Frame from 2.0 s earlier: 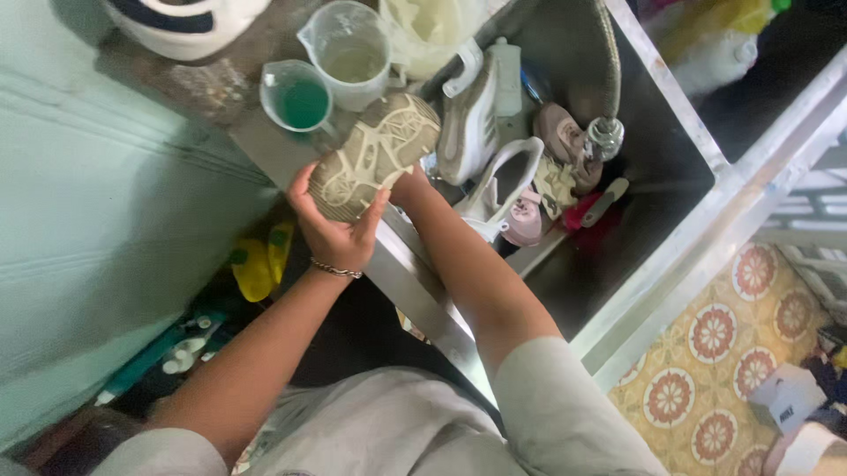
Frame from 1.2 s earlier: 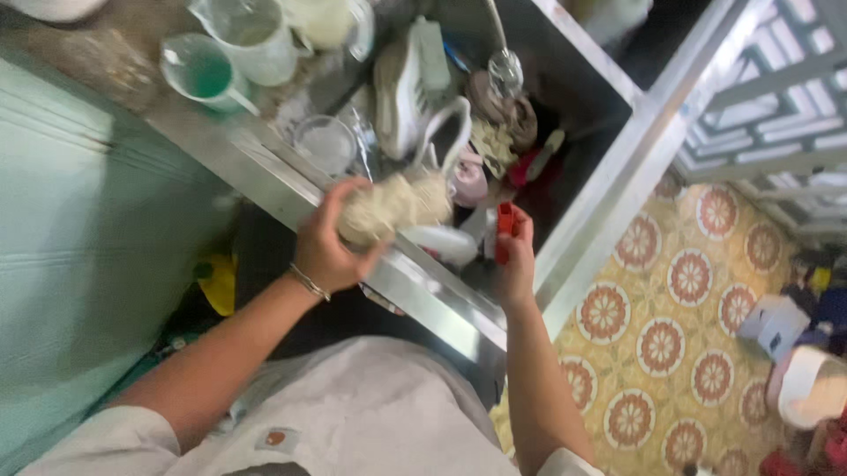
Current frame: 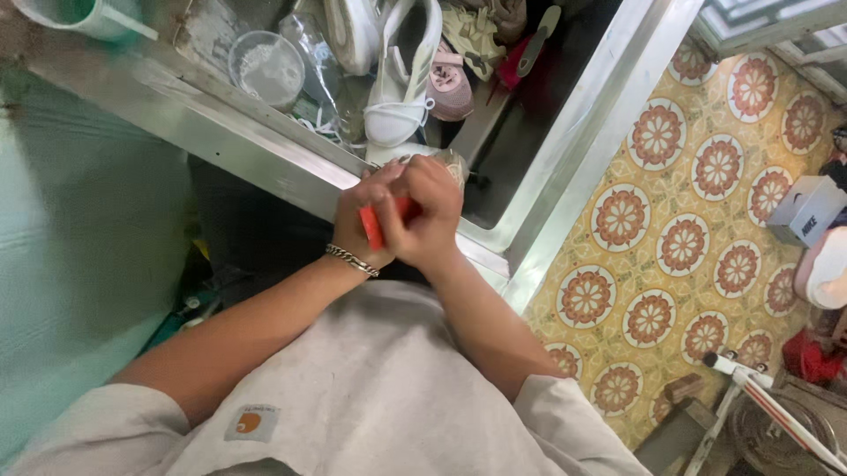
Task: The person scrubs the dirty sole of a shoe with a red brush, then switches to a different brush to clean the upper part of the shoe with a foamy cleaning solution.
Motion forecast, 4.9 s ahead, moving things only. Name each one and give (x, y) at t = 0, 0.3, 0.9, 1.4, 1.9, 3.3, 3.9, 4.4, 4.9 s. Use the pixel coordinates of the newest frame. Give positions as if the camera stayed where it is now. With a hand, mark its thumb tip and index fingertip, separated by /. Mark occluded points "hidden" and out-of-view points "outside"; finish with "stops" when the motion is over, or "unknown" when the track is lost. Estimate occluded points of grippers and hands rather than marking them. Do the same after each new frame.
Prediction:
small beige sneaker: (430, 172) (403, 216) (421, 196) (425, 182) (422, 192) (422, 181) (407, 203) (415, 197) (411, 182)
red scrub brush: (381, 222) (401, 196) (454, 168) (393, 234) (456, 193) (398, 230) (414, 172) (438, 174) (407, 214)
right hand: (394, 176)/(409, 202) (416, 160)/(426, 184) (472, 138)/(472, 166) (395, 192)/(410, 222) (473, 162)/(476, 189) (408, 189)/(417, 216) (433, 135)/(440, 168) (457, 145)/(459, 170) (425, 174)/(428, 205)

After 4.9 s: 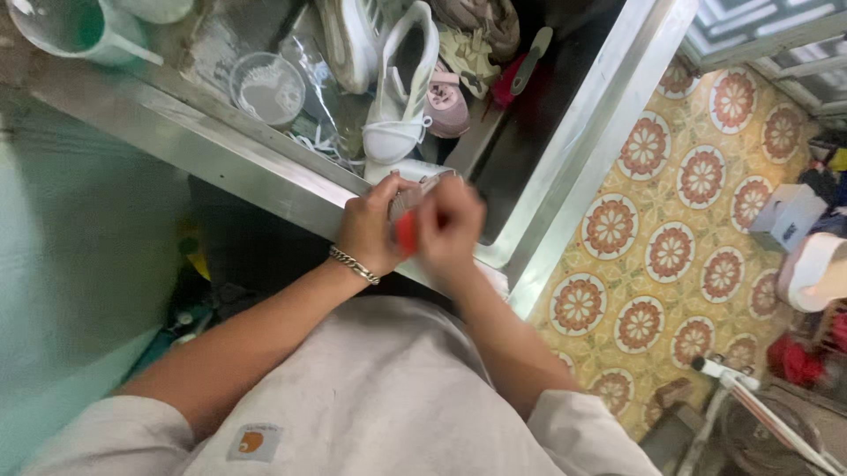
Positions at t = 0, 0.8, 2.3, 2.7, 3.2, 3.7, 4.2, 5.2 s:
small beige sneaker: (410, 201) (214, 130) (394, 236) (389, 235) (382, 241) (392, 233) (376, 229) (395, 218)
red scrub brush: (408, 233) hidden (420, 209) (421, 192) (393, 198) (431, 185) (392, 239) (381, 284)
left hand: (416, 231)/(417, 191) (233, 164)/(163, 121) (392, 259)/(388, 210) (386, 260)/(380, 216) (381, 268)/(370, 227) (389, 259)/(376, 218) (390, 257)/(368, 214) (390, 254)/(395, 200)
right hand: (425, 194)/(428, 224) (270, 86)/(291, 71) (430, 172)/(441, 197) (430, 164)/(437, 184) (402, 164)/(415, 184) (438, 156)/(439, 176) (400, 204)/(412, 226) (376, 245)/(398, 267)

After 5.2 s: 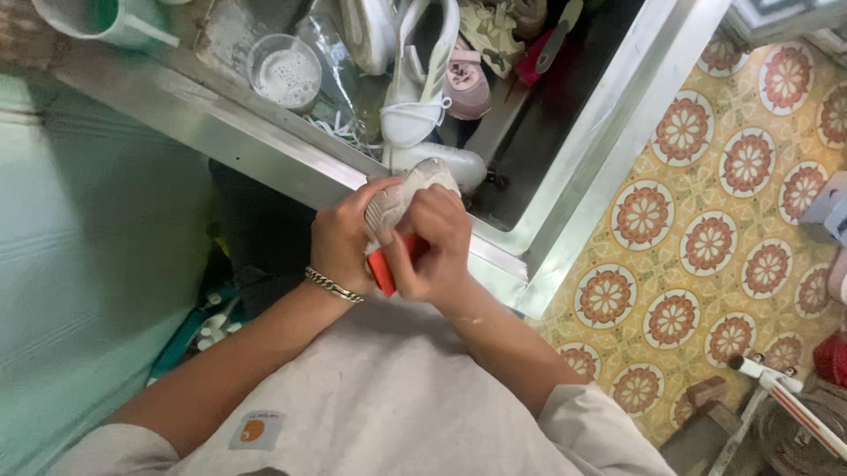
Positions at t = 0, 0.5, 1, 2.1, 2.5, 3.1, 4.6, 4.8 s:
small beige sneaker: (405, 198) (407, 209) (405, 204) (408, 219) (391, 235) (388, 234) (365, 220) (314, 165)
red scrub brush: (388, 266) (449, 199) (401, 267) (447, 173) (414, 212) (423, 174) (408, 223) (466, 127)
left hand: (400, 236)/(405, 179) (403, 232)/(407, 181) (401, 235)/(403, 181) (408, 232)/(408, 194) (395, 254)/(385, 208) (383, 254)/(370, 222) (374, 252)/(353, 202) (315, 190)/(291, 159)
right hand: (383, 226)/(406, 248) (465, 167)/(472, 192) (404, 230)/(419, 246) (465, 140)/(465, 165) (437, 175)/(439, 205) (436, 141)/(439, 167) (411, 192)/(428, 213) (471, 88)/(467, 116)

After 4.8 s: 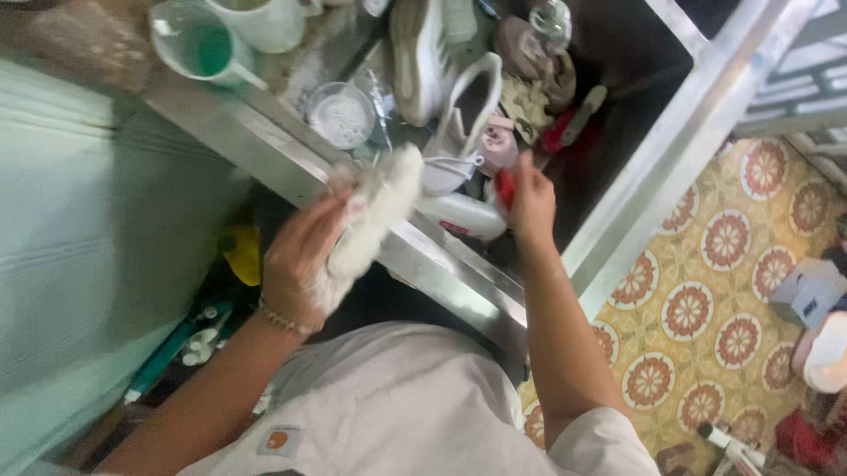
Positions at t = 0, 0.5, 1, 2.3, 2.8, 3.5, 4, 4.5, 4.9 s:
small beige sneaker: (375, 212) (341, 171) (339, 174) (460, 270) (466, 281) (455, 279) (455, 275) (444, 269) (446, 269)
red scrub brush: (503, 189) (352, 123) (408, 111) (480, 296) (497, 277) (486, 292) (494, 257) (469, 281) (476, 275)
left hand: (369, 233)/(357, 204) (370, 243)/(350, 203) (366, 235)/(305, 192) (457, 301)/(479, 236) (475, 296)/(481, 229) (459, 297)/(463, 237) (460, 294)/(463, 243) (447, 293)/(459, 244) (443, 296)/(457, 242)
right hand: (515, 158)/(503, 178) (347, 134)/(359, 123) (400, 131)/(410, 91) (492, 259)/(493, 283) (514, 250)/(509, 267) (503, 256)/(497, 276) (508, 225)/(503, 244) (483, 242)/(482, 266) (479, 236)/(483, 260)

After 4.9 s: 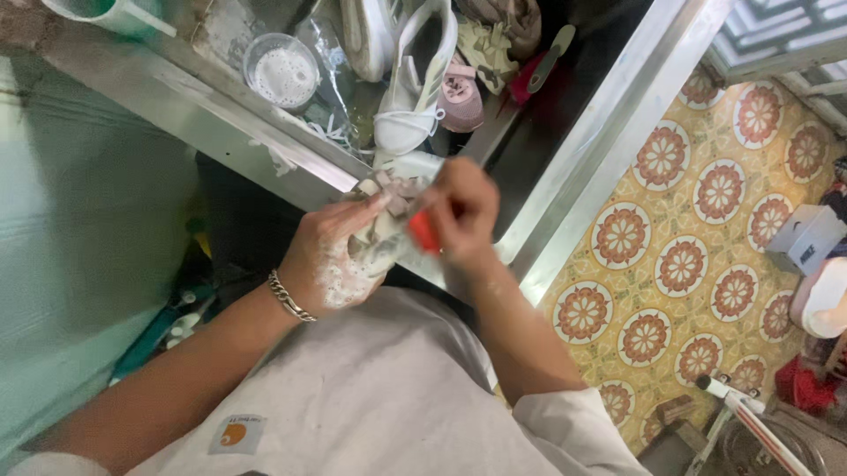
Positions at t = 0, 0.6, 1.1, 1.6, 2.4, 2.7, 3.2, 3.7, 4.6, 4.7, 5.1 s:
small beige sneaker: (389, 225) (383, 217) (379, 218) (373, 219) (376, 211) (393, 220) (391, 223) (370, 228) (374, 225) (382, 225) (393, 222)
red scrub brush: (423, 230) (420, 201) (428, 197) (416, 212) (457, 185) (433, 201) (429, 201) (396, 247) (399, 238) (417, 220) (440, 195)
left hand: (389, 254)/(397, 195) (380, 259)/(390, 190) (373, 248)/(386, 183) (371, 254)/(382, 188) (329, 259)/(352, 192) (394, 244)/(414, 181) (401, 237)/(396, 222) (398, 234)/(392, 228) (398, 225)/(391, 228) (393, 225)/(393, 221) (412, 235)/(398, 220)
right hand: (422, 187)/(431, 214) (421, 162)/(433, 185) (427, 159)/(437, 183) (419, 173)/(425, 195) (465, 155)/(463, 180) (444, 166)/(443, 193) (445, 169)/(446, 195) (399, 202)/(414, 229) (400, 194)/(415, 224) (429, 182)/(433, 209) (454, 162)/(460, 188)

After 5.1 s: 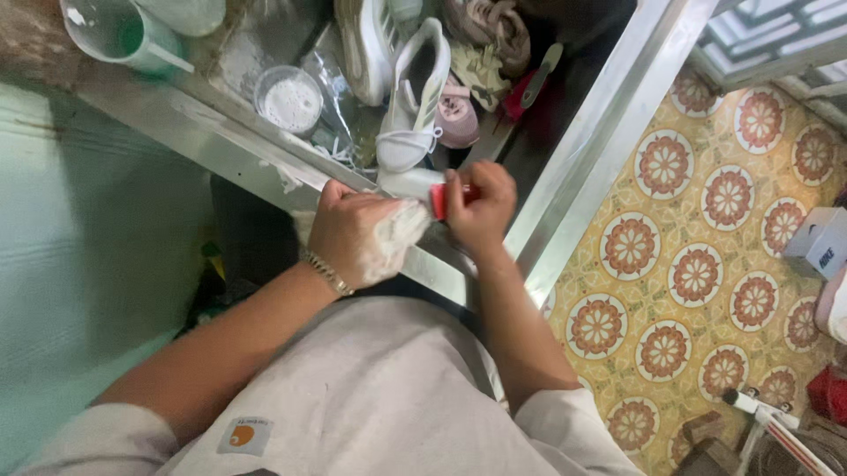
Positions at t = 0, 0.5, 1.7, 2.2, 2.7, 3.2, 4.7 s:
small beige sneaker: (394, 227) (424, 216) (419, 208) (398, 223) (399, 232) (387, 228) (384, 230)
red scrub brush: (439, 201) (457, 226) (487, 194) (387, 286) (440, 230) (390, 289) (434, 194)
left hand: (413, 239)/(399, 225) (452, 221)/(454, 194) (434, 226)/(407, 165) (420, 268)/(405, 247) (411, 255)/(392, 260) (392, 270)/(371, 279) (378, 278)/(367, 256)
right hand: (451, 169)/(458, 193) (485, 181)/(485, 210) (505, 156)/(515, 192) (389, 239)/(407, 266) (448, 193)/(452, 220) (382, 243)/(405, 267) (434, 164)/(440, 183)

